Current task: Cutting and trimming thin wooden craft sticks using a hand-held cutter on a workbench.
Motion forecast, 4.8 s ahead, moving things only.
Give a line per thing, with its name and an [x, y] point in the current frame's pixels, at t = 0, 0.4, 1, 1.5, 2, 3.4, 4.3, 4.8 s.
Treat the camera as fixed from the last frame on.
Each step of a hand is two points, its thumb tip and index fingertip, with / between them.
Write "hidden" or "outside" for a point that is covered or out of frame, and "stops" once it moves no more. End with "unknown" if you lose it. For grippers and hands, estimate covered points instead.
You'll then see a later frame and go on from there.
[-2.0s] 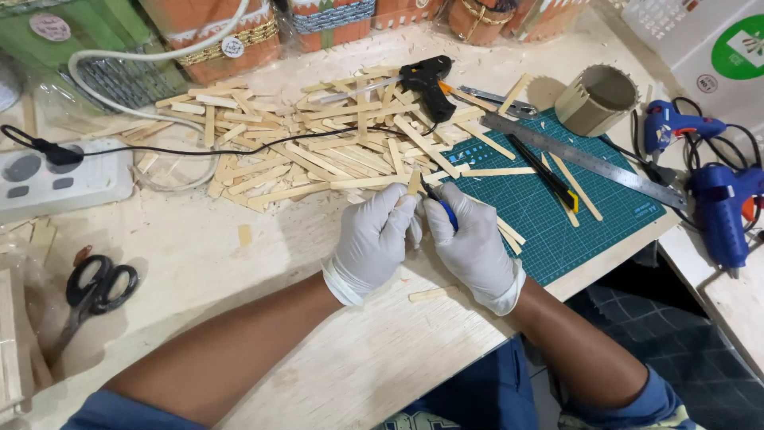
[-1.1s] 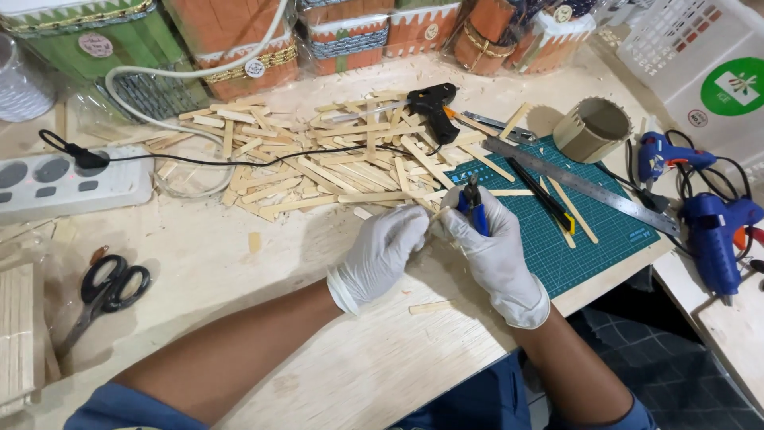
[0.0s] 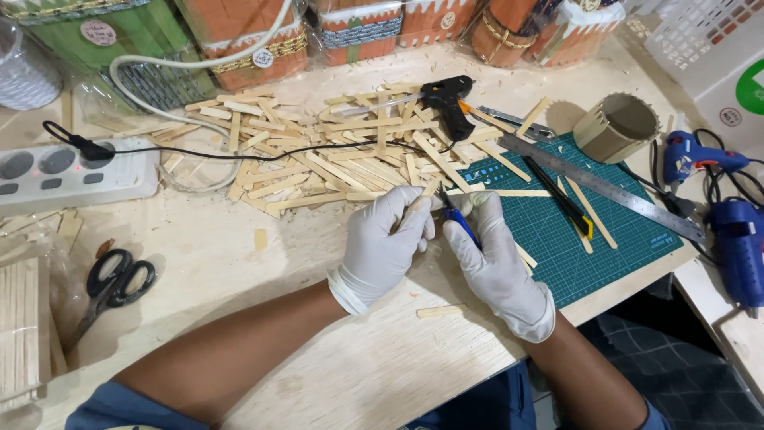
blue-handled cutting pliers: [456, 216] [454, 216] [459, 225] [459, 227] [460, 223] [465, 228] [508, 199] [505, 212]
short wooden stick piece: [423, 198] [423, 197] [430, 205] [433, 207] [426, 203] [437, 214] [452, 215] [463, 208]
left hand: [426, 200]/[435, 205] [426, 204]/[435, 209] [430, 210]/[438, 213] [434, 214]/[442, 222] [426, 211]/[435, 210] [437, 220]/[442, 235] [451, 230]/[450, 220] [444, 227]/[448, 214]
right hand: [447, 224]/[457, 215] [443, 220]/[445, 191] [442, 223]/[442, 230] [444, 222]/[446, 229] [447, 222]/[440, 206] [453, 222]/[450, 232] [467, 209]/[468, 189] [445, 220]/[452, 210]

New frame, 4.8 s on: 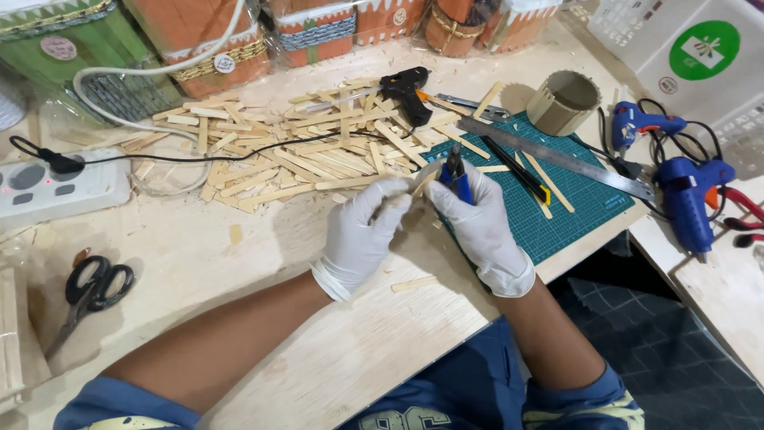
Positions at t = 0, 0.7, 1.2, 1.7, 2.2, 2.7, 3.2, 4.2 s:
blue-handled cutting pliers: [456, 176] [516, 215] [443, 202] [440, 268] [448, 161] [412, 166] [394, 169] [394, 172]
short wooden stick piece: [424, 182] [487, 228] hidden hidden hidden hidden hidden hidden
short wooden stick piece: [413, 284] [413, 284] [413, 284] [413, 284] [398, 228] [383, 170] [373, 160] [373, 161]
left hand: [405, 197]/[408, 186] [366, 184]/[388, 174] [402, 233]/[407, 232] [373, 185]/[385, 178] [382, 180]/[389, 167] [372, 160]/[387, 164] [365, 168]/[375, 174] [364, 172]/[381, 174]
right hand: [404, 189]/[409, 179] [504, 215]/[511, 197] [457, 217]/[441, 194] [429, 288]/[429, 255] [411, 182]/[417, 163] [400, 166]/[403, 150] [395, 179]/[383, 163] [401, 180]/[401, 182]

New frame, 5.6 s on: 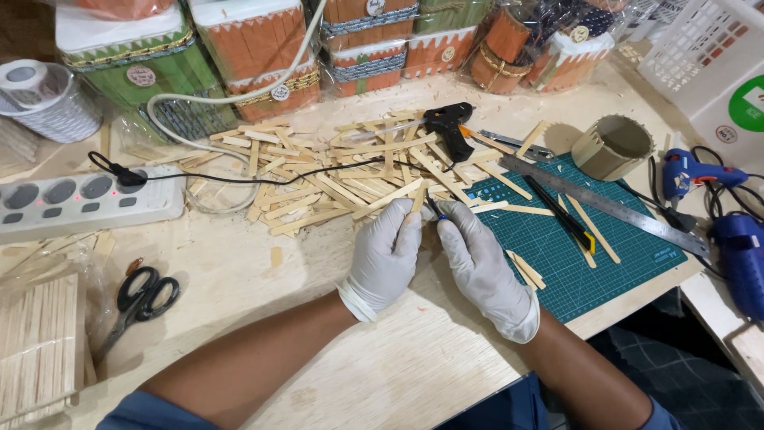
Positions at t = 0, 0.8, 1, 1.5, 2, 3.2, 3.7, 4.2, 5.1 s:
blue-handled cutting pliers: [438, 214] [438, 211] [438, 211] [438, 212] [440, 214] [443, 217] [446, 221] [450, 221] [489, 202]
short wooden stick piece: [418, 199] [415, 200] [415, 199] [417, 199] [418, 202] [428, 211] [427, 215] [416, 205] [448, 222]
left hand: [412, 214]/[425, 214] [411, 211]/[425, 210] [410, 213]/[425, 209] [412, 213]/[427, 209] [415, 214]/[428, 209] [422, 226]/[431, 219] [421, 231]/[433, 235] [413, 221]/[431, 224] [444, 217]/[448, 228]
right hand: [443, 224]/[429, 207] [446, 224]/[433, 211] [447, 225]/[433, 213] [440, 221]/[433, 211] [440, 219]/[433, 213] [446, 227]/[443, 234] [443, 224]/[443, 237] [443, 227]/[451, 217] [462, 206]/[478, 203]

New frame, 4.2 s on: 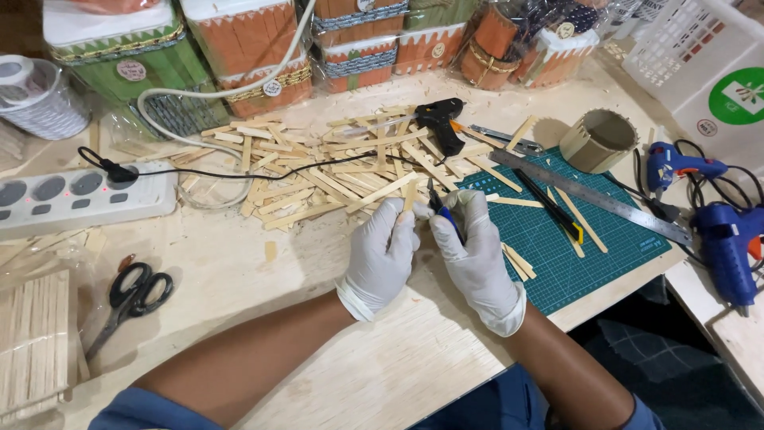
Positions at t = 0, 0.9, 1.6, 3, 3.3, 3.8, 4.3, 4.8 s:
blue-handled cutting pliers: [443, 213] [481, 193] [440, 209] [444, 209] [436, 206] [436, 206] [437, 208] [448, 222]
short wooden stick piece: [409, 197] [441, 213] [417, 199] [418, 206] [416, 202] [420, 205] [420, 208] [426, 213]
left hand: [406, 212]/[424, 215] [437, 208]/[441, 219] [418, 203]/[422, 202] [415, 213]/[421, 219] [413, 208]/[420, 211] [414, 214]/[418, 218] [417, 216]/[420, 219] [421, 222]/[424, 225]
right hand: [436, 218]/[444, 209] [454, 197]/[470, 194] [436, 215]/[444, 222] [444, 213]/[439, 222] [438, 213]/[432, 203] [439, 217]/[432, 207] [438, 214]/[434, 213] [444, 220]/[440, 235]

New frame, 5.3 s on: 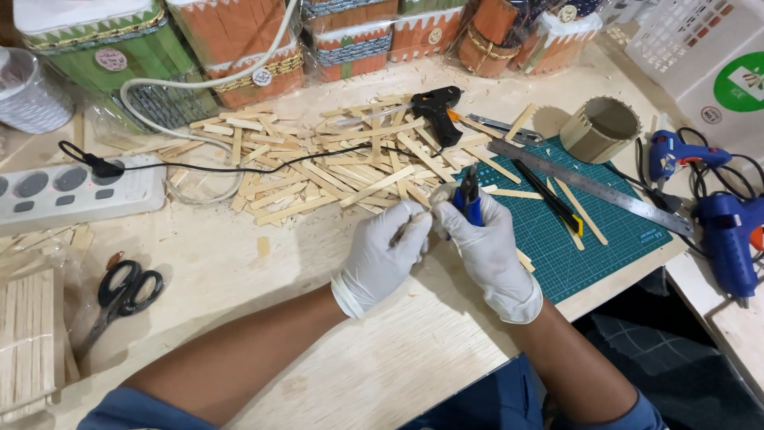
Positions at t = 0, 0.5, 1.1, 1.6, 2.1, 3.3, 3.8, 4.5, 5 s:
blue-handled cutting pliers: [469, 198] [456, 194] [434, 201] [436, 201] [439, 202] [554, 192] [545, 249] [543, 237] [539, 243]
short wooden stick piece: [424, 216] [417, 182] [416, 189] [418, 193] [423, 199] [499, 197] [522, 249] hidden hidden
left hand: [428, 218]/[430, 233] [418, 184]/[418, 191] [414, 191]/[414, 194] [418, 198]/[414, 197] [421, 209]/[416, 207] [415, 197]/[415, 179] [406, 199]/[411, 181] [377, 188]/[385, 169] [378, 232]/[392, 216]
right hand: [429, 203]/[434, 201] [442, 200]/[449, 185] [435, 213]/[439, 209] [439, 204]/[433, 191] [441, 208]/[436, 215] [512, 187]/[513, 177] [522, 254]/[524, 236] [514, 241]/[544, 226] [525, 244]/[550, 224]

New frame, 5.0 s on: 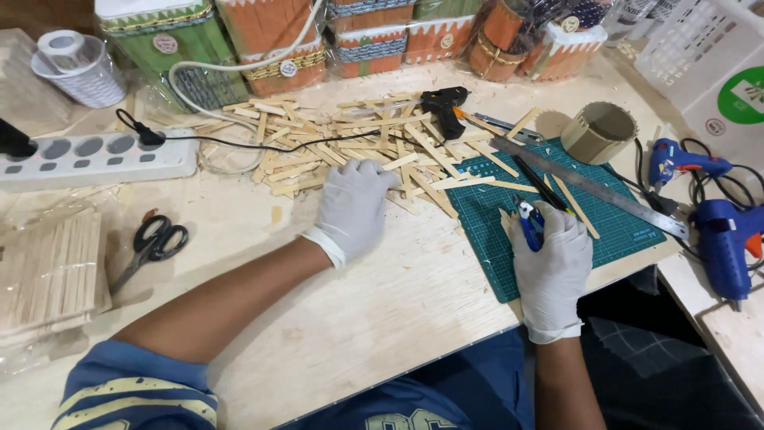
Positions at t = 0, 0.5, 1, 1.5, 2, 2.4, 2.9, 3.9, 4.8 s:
blue-handled cutting pliers: [528, 223] [527, 225] [525, 232] [512, 206] [509, 198] [456, 216] [454, 216] [464, 221] [451, 225]
long wooden craft stick: hidden hidden [432, 226] [445, 208] [444, 186] [435, 171] [441, 175] [449, 186] [438, 188]
left hand: [380, 206]/[393, 192] [370, 197]/[378, 195] [423, 233]/[419, 218] [396, 186]/[410, 192] [404, 193]/[408, 189] [397, 183]/[400, 179] [400, 187]/[402, 182] [362, 152]/[397, 162] [403, 192]/[407, 191]
right hand: [515, 225]/[538, 206] [517, 228]/[540, 213] [497, 231]/[512, 209] [479, 216]/[495, 195] [478, 204]/[497, 180] [457, 221]/[469, 223] [446, 225]/[460, 220] [453, 216]/[447, 209] [434, 225]/[446, 222]

